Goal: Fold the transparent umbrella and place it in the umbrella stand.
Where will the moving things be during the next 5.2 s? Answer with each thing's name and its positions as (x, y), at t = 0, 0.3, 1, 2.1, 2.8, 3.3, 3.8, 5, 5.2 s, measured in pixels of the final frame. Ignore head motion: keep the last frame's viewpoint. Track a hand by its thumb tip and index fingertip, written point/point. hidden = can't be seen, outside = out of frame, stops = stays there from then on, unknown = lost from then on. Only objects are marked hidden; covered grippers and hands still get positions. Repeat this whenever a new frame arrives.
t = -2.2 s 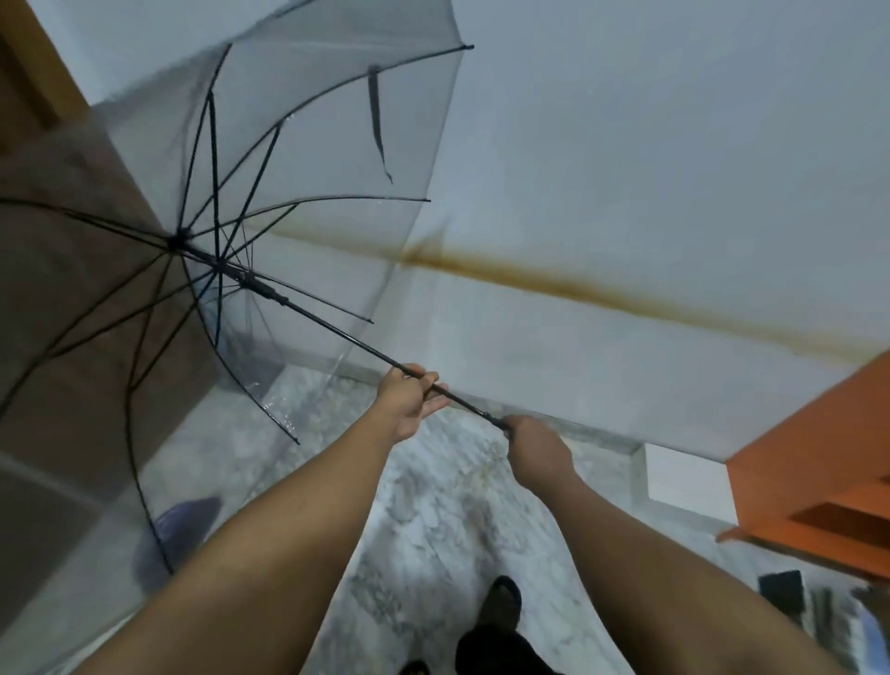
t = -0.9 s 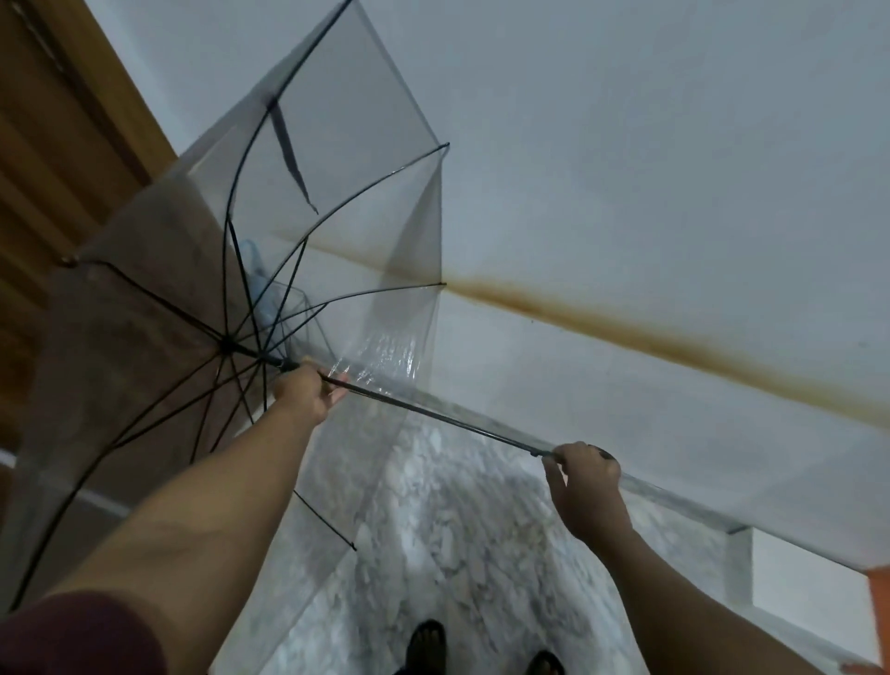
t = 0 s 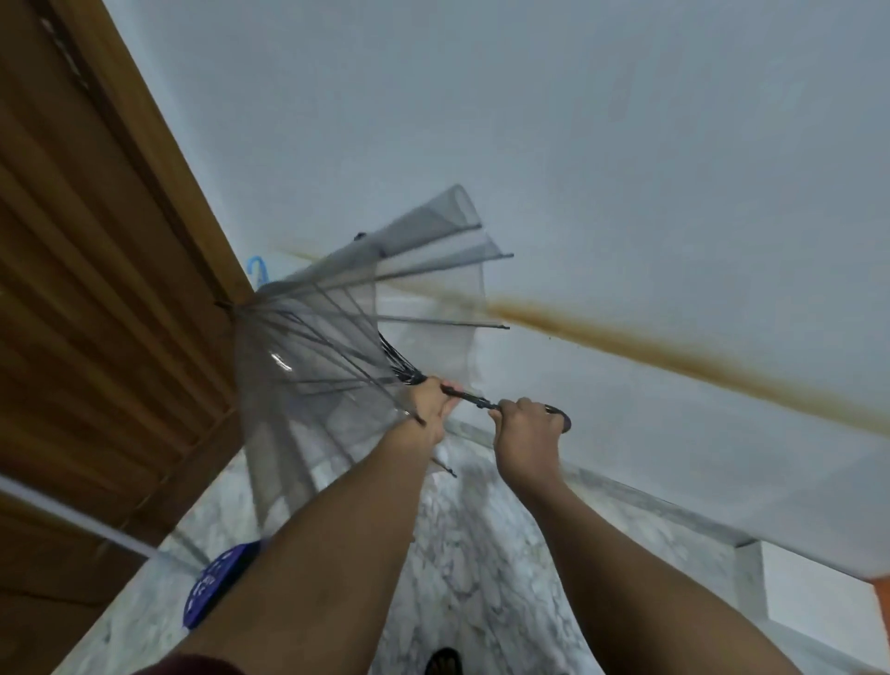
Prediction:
transparent gray umbrella with black handle: (373, 355) (385, 365) (436, 352) (470, 340) (447, 325) (441, 316) (440, 297) (458, 302) (459, 299)
left hand: (440, 385)/(443, 382) (468, 382)/(478, 388) (445, 294)/(436, 290) (459, 356)/(477, 273) (419, 343)/(470, 302) (425, 337)/(477, 302) (455, 312)/(508, 293) (496, 314)/(547, 292) (514, 344)/(541, 296)
right hand: (500, 409)/(503, 419) (518, 408)/(508, 405) (566, 363)/(572, 389) (609, 354)/(614, 373) (598, 348)/(605, 371) (524, 321)/(547, 277) (564, 317)/(551, 314) (586, 340)/(569, 302) (598, 316)/(574, 308)

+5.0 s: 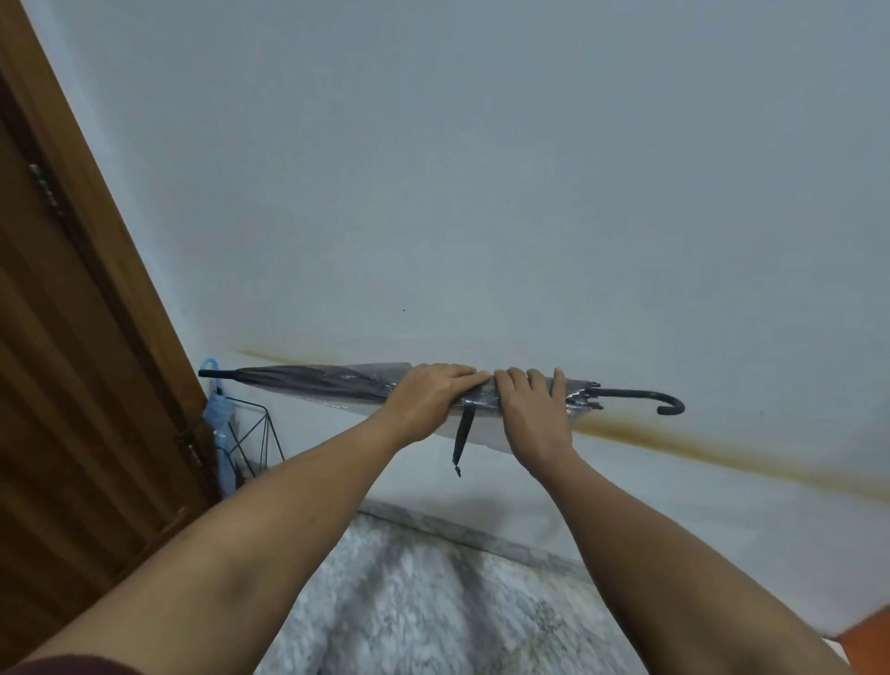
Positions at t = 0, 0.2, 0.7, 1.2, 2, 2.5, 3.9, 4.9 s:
transparent gray umbrella with black handle: (410, 385) (411, 383) (400, 366) (401, 372) (402, 378) (402, 375) (409, 368) (420, 392)
left hand: (444, 394)/(485, 372) (461, 419)/(480, 376) (426, 391)/(469, 364) (446, 392)/(485, 371) (429, 391)/(475, 368) (442, 395)/(476, 372) (445, 412)/(474, 377) (484, 377)/(493, 383)
right hand: (523, 411)/(505, 379) (529, 389)/(510, 384) (497, 395)/(494, 362) (532, 399)/(517, 378) (483, 422)/(491, 376) (522, 404)/(508, 387) (493, 416)/(497, 410) (519, 403)/(509, 399)

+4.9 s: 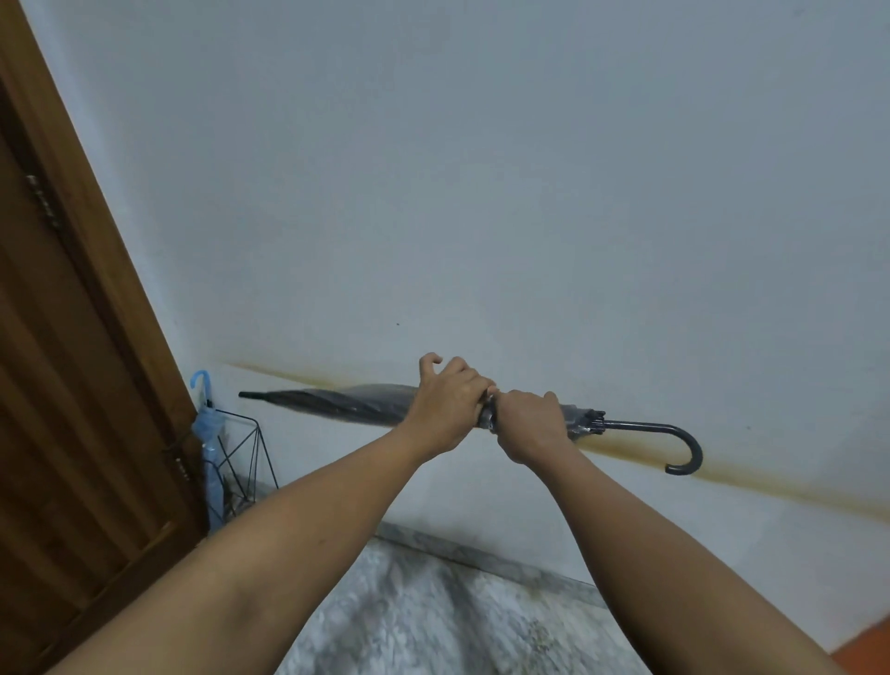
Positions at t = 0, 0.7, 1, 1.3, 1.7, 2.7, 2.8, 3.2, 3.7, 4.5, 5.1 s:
transparent gray umbrella with black handle: (414, 406) (420, 369) (417, 386) (419, 387) (419, 368) (410, 390) (409, 392) (405, 383) (405, 392) (403, 375) (394, 366)
left hand: (478, 392)/(487, 398) (456, 400)/(477, 397) (470, 400)/(489, 390) (482, 391)/(491, 390) (476, 413)/(489, 386) (465, 398)/(481, 378) (467, 391)/(480, 376) (470, 385)/(477, 377) (473, 378)/(478, 384) (474, 398)/(476, 391) (448, 422)/(455, 384)
right hand: (512, 418)/(502, 413) (492, 418)/(503, 412) (526, 415)/(515, 399) (515, 409)/(509, 404) (488, 411)/(500, 420) (514, 397)/(506, 390) (507, 397)/(506, 392) (515, 396)/(502, 387) (506, 406)/(503, 414) (496, 404)/(501, 420) (466, 423)/(487, 418)

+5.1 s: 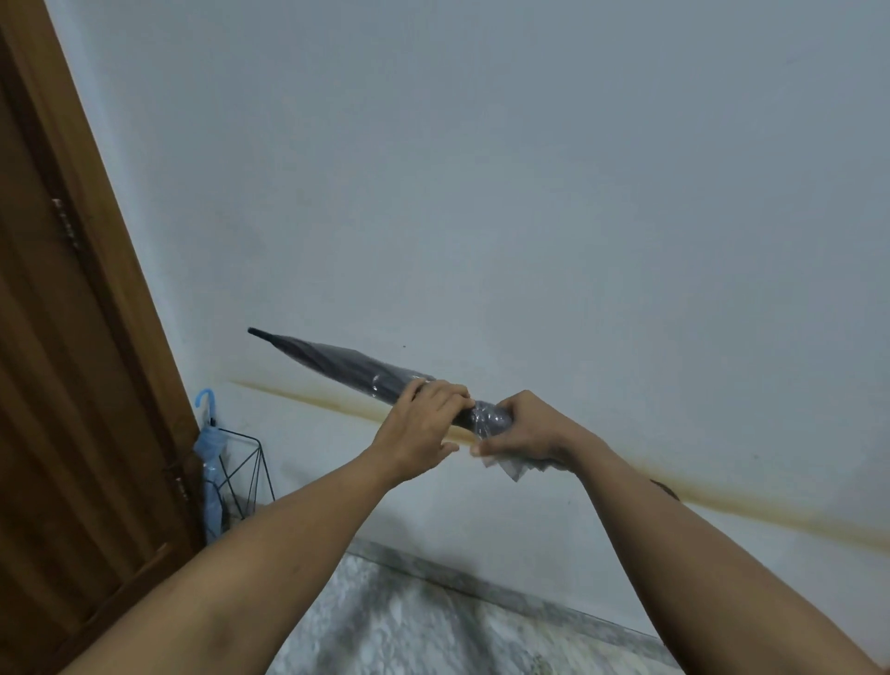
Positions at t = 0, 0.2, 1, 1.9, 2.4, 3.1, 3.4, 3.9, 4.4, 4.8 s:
transparent gray umbrella with black handle: (403, 390) (395, 384) (392, 387) (267, 355) (226, 379) (231, 461) (233, 478) (237, 483) (238, 473) (232, 474)
left hand: (455, 446)/(463, 408) (443, 407)/(457, 400) (399, 391)/(393, 373) (272, 345)/(255, 336) (222, 362)/(216, 371) (211, 427)/(207, 428) (213, 439)/(213, 441) (215, 446)/(210, 449) (215, 446)/(207, 447) (203, 436)/(195, 440)
right hand: (474, 448)/(495, 443) (477, 433)/(489, 417) (445, 343)/(462, 331) (273, 300)/(269, 290) (217, 323)/(212, 316) (219, 415)/(217, 413) (221, 430)/(220, 428) (226, 435)/(226, 434) (219, 428)/(233, 418) (212, 414)/(226, 404)

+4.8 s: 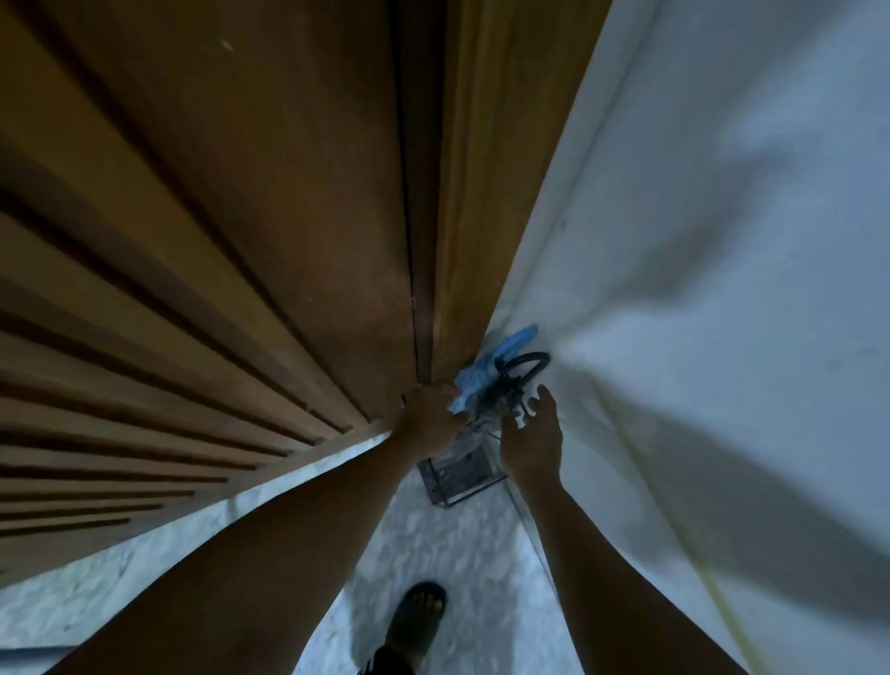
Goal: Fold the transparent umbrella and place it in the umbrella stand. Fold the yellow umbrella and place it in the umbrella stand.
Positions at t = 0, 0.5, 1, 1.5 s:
left hand: (470, 417)/(457, 398) (397, 620)/(374, 589) unknown
right hand: (507, 410)/(539, 388) outside/(553, 595) unknown

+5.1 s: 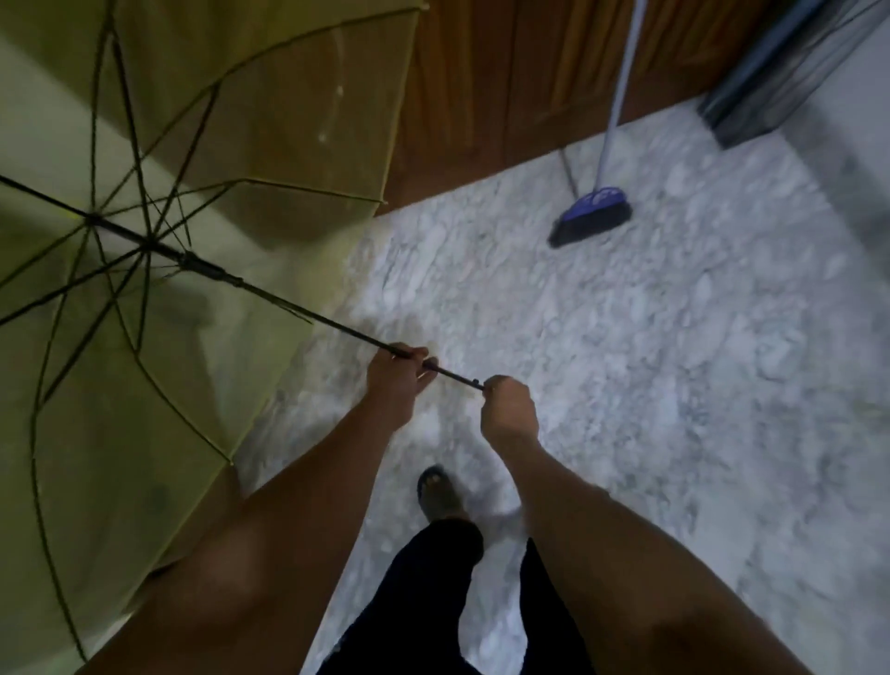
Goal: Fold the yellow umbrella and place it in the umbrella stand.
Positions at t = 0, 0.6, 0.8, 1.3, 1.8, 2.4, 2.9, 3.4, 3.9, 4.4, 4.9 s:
yellow umbrella: (202, 267) outside hidden hidden hidden hidden hidden hidden hidden hidden hidden
left hand: (426, 355)/(415, 352) (872, 341)/(886, 330) outside outside outside outside outside unknown
right hand: (497, 399)/(485, 395) outside outside outside outside outside outside outside outside unknown

